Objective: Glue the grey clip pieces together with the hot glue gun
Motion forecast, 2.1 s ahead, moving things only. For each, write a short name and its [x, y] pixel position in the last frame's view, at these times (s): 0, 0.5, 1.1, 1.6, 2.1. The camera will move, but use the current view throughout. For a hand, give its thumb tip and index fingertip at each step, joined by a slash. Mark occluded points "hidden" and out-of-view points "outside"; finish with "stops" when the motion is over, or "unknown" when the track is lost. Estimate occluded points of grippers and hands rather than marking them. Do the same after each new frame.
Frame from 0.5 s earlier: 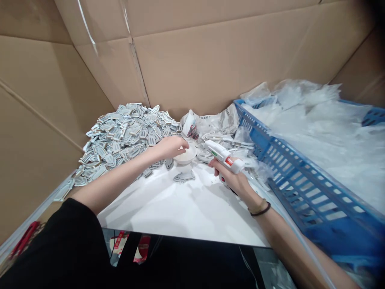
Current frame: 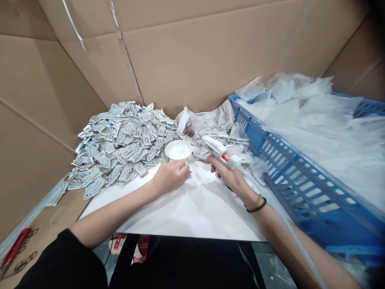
white hot glue gun: [221, 153] [220, 154] [217, 158] [214, 162] [206, 172]
grey clip piece: [179, 173] [179, 171] [171, 166] stops
left hand: [189, 171]/[185, 172] [187, 175]/[182, 172] [177, 159]/[177, 161] [174, 160]/[177, 163] [177, 159]/[177, 164]
right hand: [207, 157]/[207, 163] [205, 159]/[205, 165] [201, 163]/[203, 169] [198, 167]/[202, 174] [194, 178]/[202, 184]

